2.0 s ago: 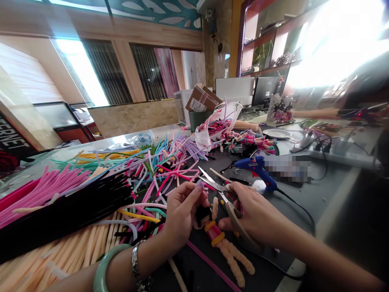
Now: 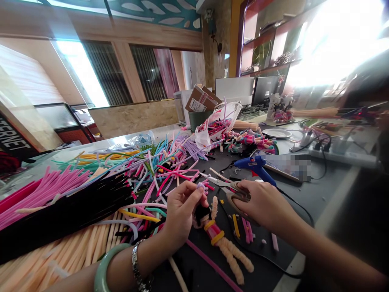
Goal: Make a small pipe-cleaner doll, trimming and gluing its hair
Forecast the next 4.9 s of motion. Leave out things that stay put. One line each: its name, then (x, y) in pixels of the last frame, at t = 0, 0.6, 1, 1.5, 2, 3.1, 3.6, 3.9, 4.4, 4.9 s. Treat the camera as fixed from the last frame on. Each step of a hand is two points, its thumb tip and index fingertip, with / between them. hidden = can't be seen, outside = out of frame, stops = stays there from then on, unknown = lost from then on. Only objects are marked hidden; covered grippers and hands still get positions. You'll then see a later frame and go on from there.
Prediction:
metal scissors with beige handles: (230, 190) (229, 193) (229, 197) (234, 204) stops
small lilac pipe-cleaner piece: (201, 187) (198, 184) (201, 186) (217, 204) (220, 206) (221, 206) (223, 205) (222, 203) stops
left hand: (203, 188)/(203, 196) (200, 185)/(200, 191) (202, 186)/(206, 193) (214, 206)/(219, 211) (217, 209)/(220, 205) (217, 210)/(222, 211) (218, 210)/(221, 210) (218, 207)/(219, 207) (216, 207)/(217, 207) (215, 205)/(216, 206)
right hand: (235, 195)/(238, 197) (236, 199)/(236, 196) (234, 198)/(237, 199) (226, 208)/(223, 210) (226, 208)/(225, 212) (226, 206)/(223, 207) (237, 185)/(243, 200) (263, 190)/(265, 198) (266, 189)/(273, 196) (269, 180)/(272, 188)

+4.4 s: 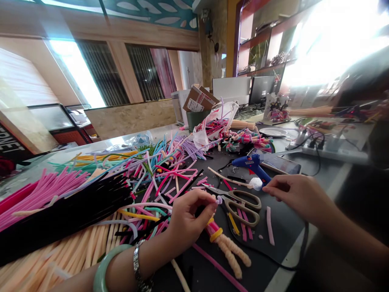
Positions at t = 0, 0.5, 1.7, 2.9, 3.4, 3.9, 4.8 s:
blue hot glue gun: (253, 164) (253, 164) (255, 166) (260, 183) (258, 184) stops
right hand: (263, 186)/(269, 193) (266, 177)/(269, 185) (257, 179)/(257, 175) (254, 199)/(254, 196) (252, 199)/(250, 195) (251, 200)/(249, 194) (252, 200)/(254, 199)

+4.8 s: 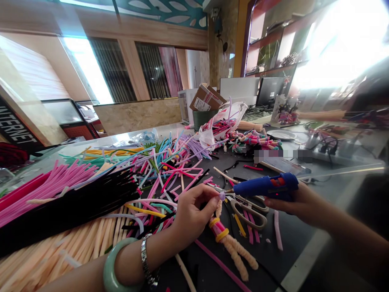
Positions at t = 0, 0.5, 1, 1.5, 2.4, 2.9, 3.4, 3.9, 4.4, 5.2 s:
small lilac pipe-cleaner piece: (222, 195) (222, 195) (222, 195) (222, 195) (230, 202) (231, 206) (231, 208) stops
blue hot glue gun: (272, 186) (272, 169) stops
left hand: (218, 198)/(219, 199) (217, 198)/(219, 199) (217, 198)/(218, 198) (218, 199)/(217, 200) (224, 210)/(226, 209) (227, 211)/(229, 211) (227, 213)/(226, 213) stops
right hand: (262, 203)/(263, 202) (266, 178)/(274, 184) unknown

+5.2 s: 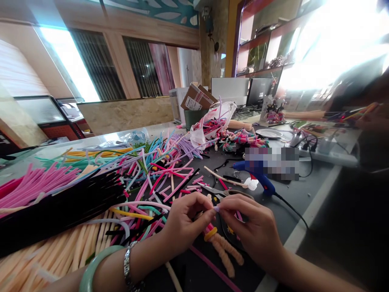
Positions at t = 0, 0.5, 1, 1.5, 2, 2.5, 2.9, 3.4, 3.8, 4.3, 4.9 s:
small lilac pipe-cleaner piece: (216, 208) (216, 208) (217, 208) (217, 209) (216, 209) (216, 210) (218, 213) (219, 218) (220, 219) (220, 217) (219, 215)
left hand: (215, 211)/(212, 213) (215, 210)/(212, 212) (215, 211)/(212, 213) (215, 211)/(212, 213) (215, 211)/(212, 213) (215, 212)/(212, 213) (215, 215)/(213, 216) (215, 219)/(220, 218) (215, 220)/(220, 221) (216, 218)/(220, 216) (216, 216)/(220, 213)
right hand: (222, 210)/(217, 211) (222, 210)/(217, 212) (222, 210)/(218, 212) (223, 211)/(217, 213) (222, 212)/(216, 213) (223, 214)/(217, 215) (227, 220)/(219, 219) (234, 232)/(222, 225) (229, 225)/(222, 223) (227, 219)/(221, 220) (226, 217)/(220, 221)

